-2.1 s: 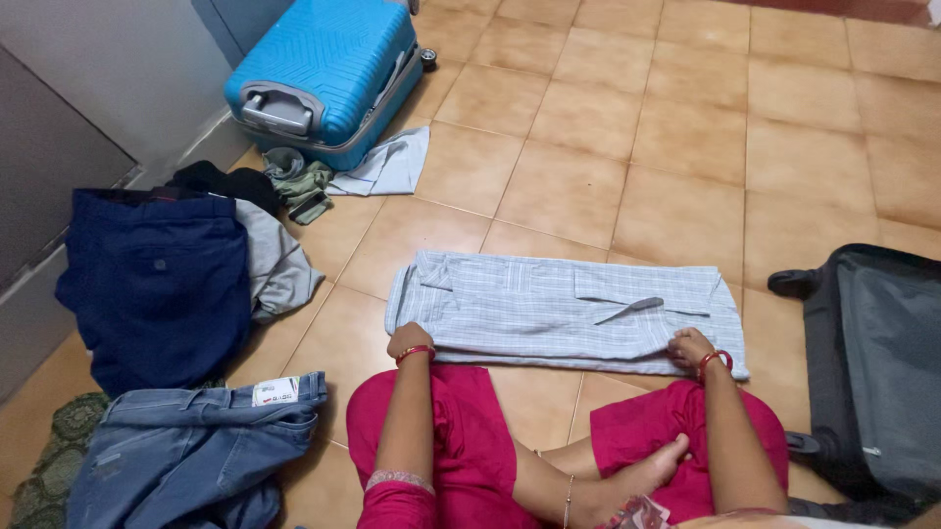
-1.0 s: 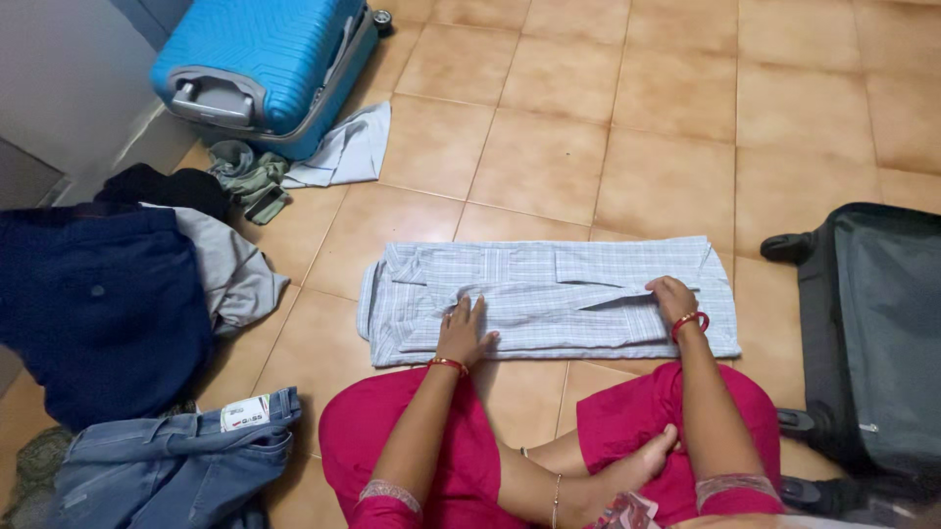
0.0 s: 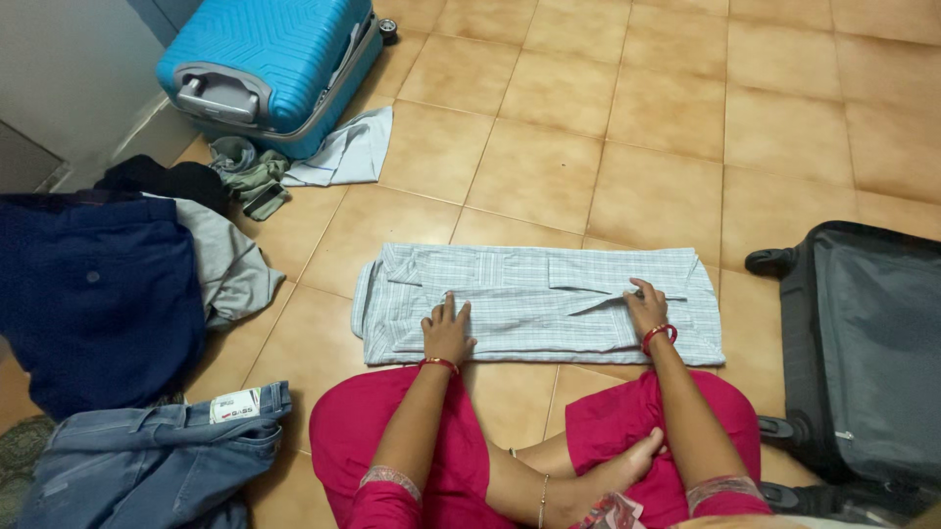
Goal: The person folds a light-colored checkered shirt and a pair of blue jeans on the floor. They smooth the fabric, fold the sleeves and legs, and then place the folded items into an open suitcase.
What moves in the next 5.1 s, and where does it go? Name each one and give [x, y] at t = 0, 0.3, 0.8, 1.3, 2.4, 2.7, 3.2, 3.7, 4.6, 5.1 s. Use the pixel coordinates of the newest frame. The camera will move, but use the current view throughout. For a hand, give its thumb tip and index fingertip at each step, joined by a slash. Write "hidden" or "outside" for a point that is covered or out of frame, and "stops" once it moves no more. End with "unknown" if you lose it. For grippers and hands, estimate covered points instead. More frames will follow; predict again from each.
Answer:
left hand: [474, 344]/[467, 302] [472, 346]/[462, 300] [471, 350]/[455, 298] [442, 335]/[449, 296] [468, 287]/[479, 295] [467, 298]/[467, 298] [486, 298]/[486, 290] [479, 313]/[465, 297] [483, 314]/[487, 291] [500, 308]/[491, 271]
right hand: [621, 287]/[629, 275] [617, 300]/[631, 293] [620, 300]/[642, 294] [625, 293]/[642, 291] [556, 298]/[549, 273] [508, 290]/[515, 265] [516, 334]/[533, 297] [531, 349]/[540, 316] [522, 317]/[536, 294] [521, 321]/[529, 296]

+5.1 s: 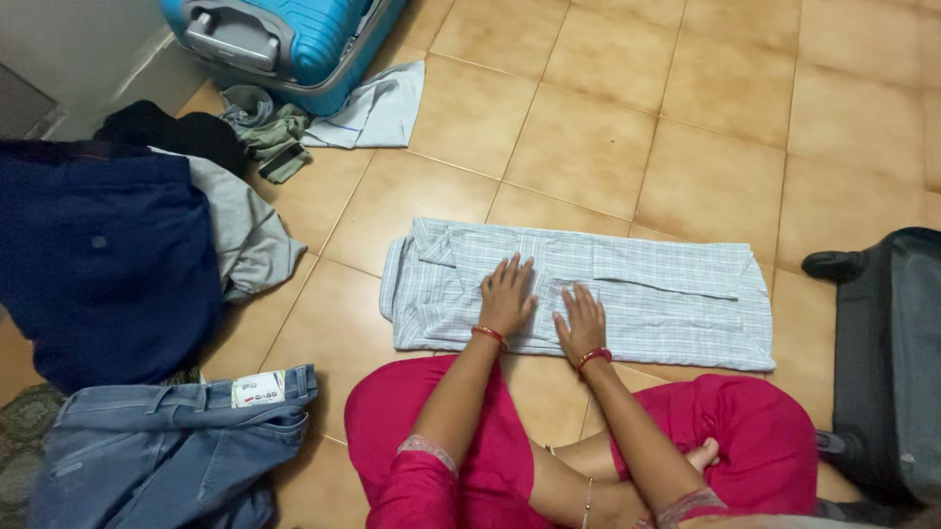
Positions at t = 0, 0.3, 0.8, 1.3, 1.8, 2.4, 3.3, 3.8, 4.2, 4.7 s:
light checkered shirt: [570, 291] [564, 293] [568, 289] [563, 292] [557, 290] [558, 287] [561, 285] [555, 283] [558, 275] [532, 276]
left hand: [535, 299]/[529, 260] [531, 281]/[525, 268] [550, 297]/[546, 268] [546, 311]/[539, 274] [554, 322]/[552, 288] [623, 342]/[620, 313] [655, 338]/[642, 309] [648, 260]/[659, 262] [616, 245]/[640, 248] [571, 234]/[605, 240]
right hand: [555, 314]/[565, 288] [562, 311]/[575, 285] [557, 307]/[572, 282] [564, 297]/[573, 276] [727, 317]/[734, 307] [727, 306]/[725, 303] [720, 288]/[744, 286] [723, 278]/[731, 272] [685, 257]/[669, 243] [618, 259]/[623, 238]

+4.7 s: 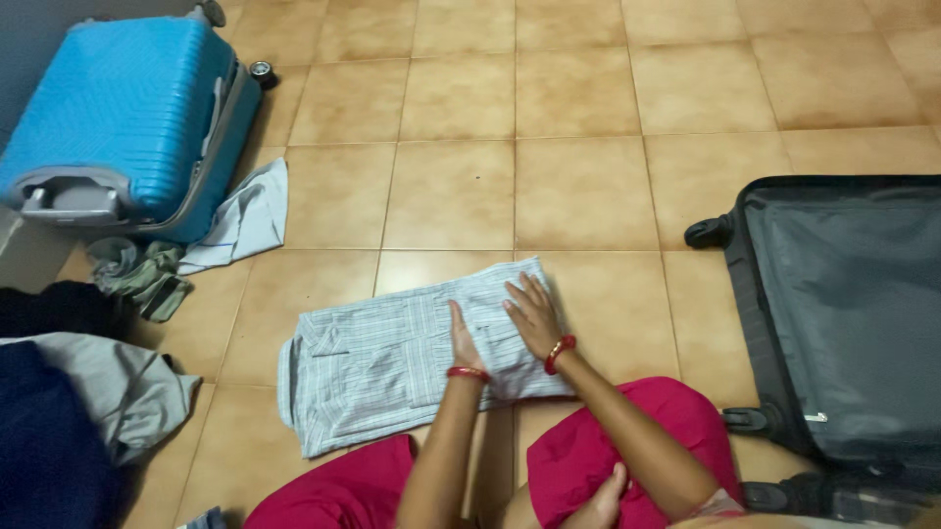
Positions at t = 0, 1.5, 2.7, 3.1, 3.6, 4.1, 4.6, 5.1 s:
left hand: [449, 301]/[490, 290] [448, 342]/[434, 321] [450, 331]/[448, 343] [446, 332]/[450, 340] [451, 328]/[456, 333] [449, 330]/[451, 328] [487, 339]/[467, 320] [520, 335]/[530, 329]
right hand: [505, 307]/[506, 284] [518, 280]/[515, 268] [454, 323]/[457, 311] [454, 331]/[455, 319] [456, 343]/[454, 333] [457, 336]/[457, 326] [537, 318]/[551, 315] [493, 343]/[497, 311]

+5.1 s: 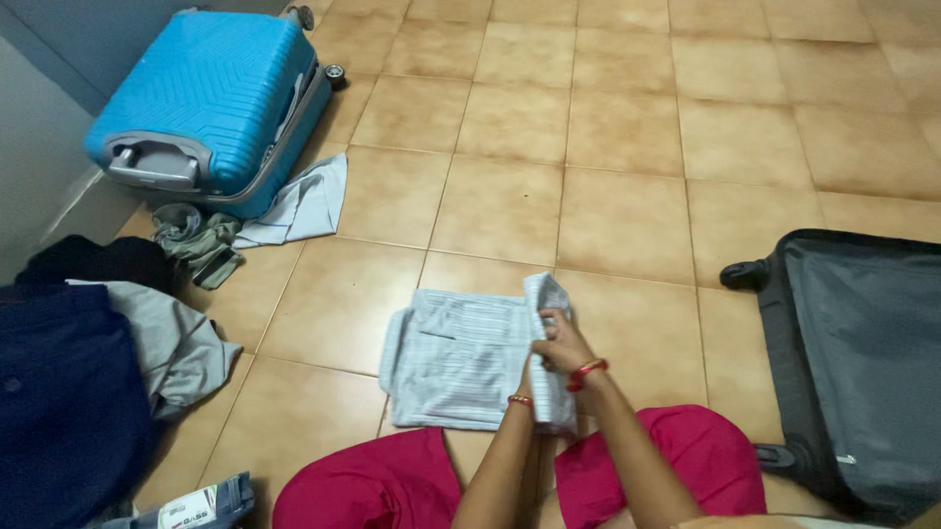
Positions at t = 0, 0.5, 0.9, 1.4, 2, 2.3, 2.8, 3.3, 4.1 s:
light checkered shirt: [479, 357] [485, 366] [467, 363] [466, 367] [467, 365] [484, 376] [485, 364] [488, 366] [480, 367]
left hand: [558, 343]/[565, 341] [502, 349]/[506, 349] [425, 357]/[430, 358] [429, 356]/[417, 354] [432, 356]/[416, 352] [460, 375]/[445, 378] [442, 335]/[429, 322] [454, 325]/[452, 292] [419, 304]/[407, 285]
right hand: [533, 347]/[538, 318] [551, 354]/[564, 335] [485, 377]/[492, 350] [489, 360]/[501, 331] [481, 367]/[491, 334] [509, 372]/[513, 339] [507, 371]/[515, 339] [505, 370]/[513, 338] [500, 369]/[511, 338]

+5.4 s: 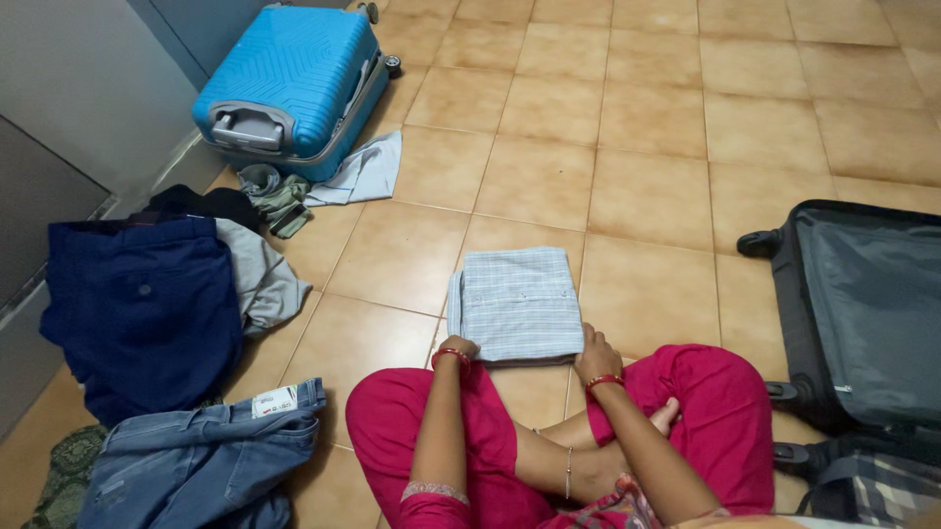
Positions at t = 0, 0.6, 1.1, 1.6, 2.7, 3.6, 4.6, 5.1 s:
light checkered shirt: [516, 304] [518, 302] [506, 284] [534, 293] [540, 320] [600, 310] outside outside
left hand: [476, 346]/[467, 354] [484, 325]/[479, 327] [433, 301]/[435, 303] [443, 299]/[447, 299] [483, 329]/[476, 336] [551, 289]/[557, 292] outside outside
right hand: [579, 351]/[584, 324] [528, 375]/[501, 361] [530, 309]/[502, 285] [597, 280]/[593, 257] [597, 329]/[594, 320] [664, 303]/[652, 284] outside outside

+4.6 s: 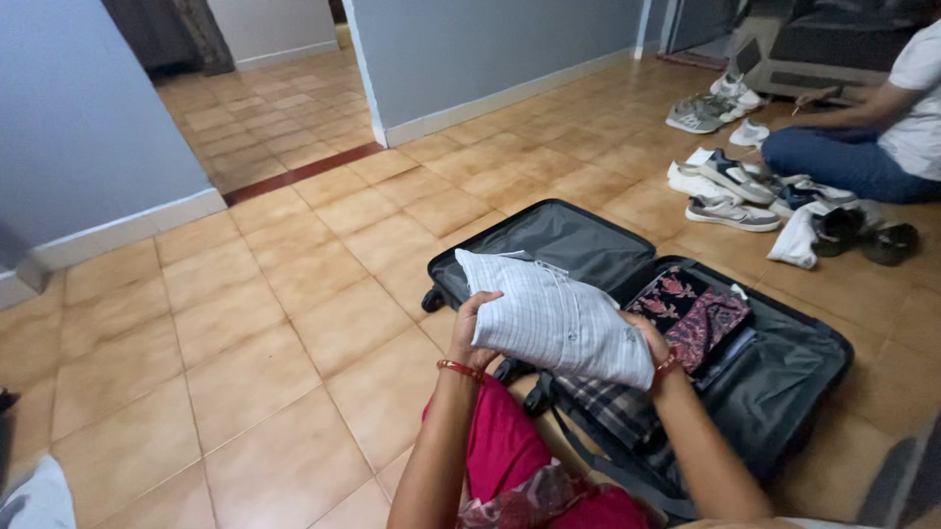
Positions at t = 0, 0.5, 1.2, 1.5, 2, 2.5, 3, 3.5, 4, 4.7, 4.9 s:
light checkered shirt: [556, 319] [534, 328] [591, 305] [567, 300] [460, 300] [477, 304] [490, 326] [485, 333] [480, 335] [485, 346] [509, 349]
left hand: [488, 289]/[514, 282] [499, 302]/[523, 292] [594, 285]/[589, 271] [588, 295]/[569, 263] [417, 282]/[445, 259] [421, 306]/[449, 284] [411, 321]/[441, 300] [407, 326]/[438, 305] [402, 329]/[434, 309] [399, 338]/[430, 316] [406, 338]/[437, 319]
right hand: [616, 309]/[594, 310] [599, 312]/[588, 310] [590, 300]/[576, 272] [565, 293]/[552, 268] [448, 289]/[447, 252] [547, 275]/[516, 270] [568, 283]/[529, 277] [569, 290]/[528, 288] [553, 298]/[524, 297] [550, 327]/[527, 328] [570, 327]/[547, 328]

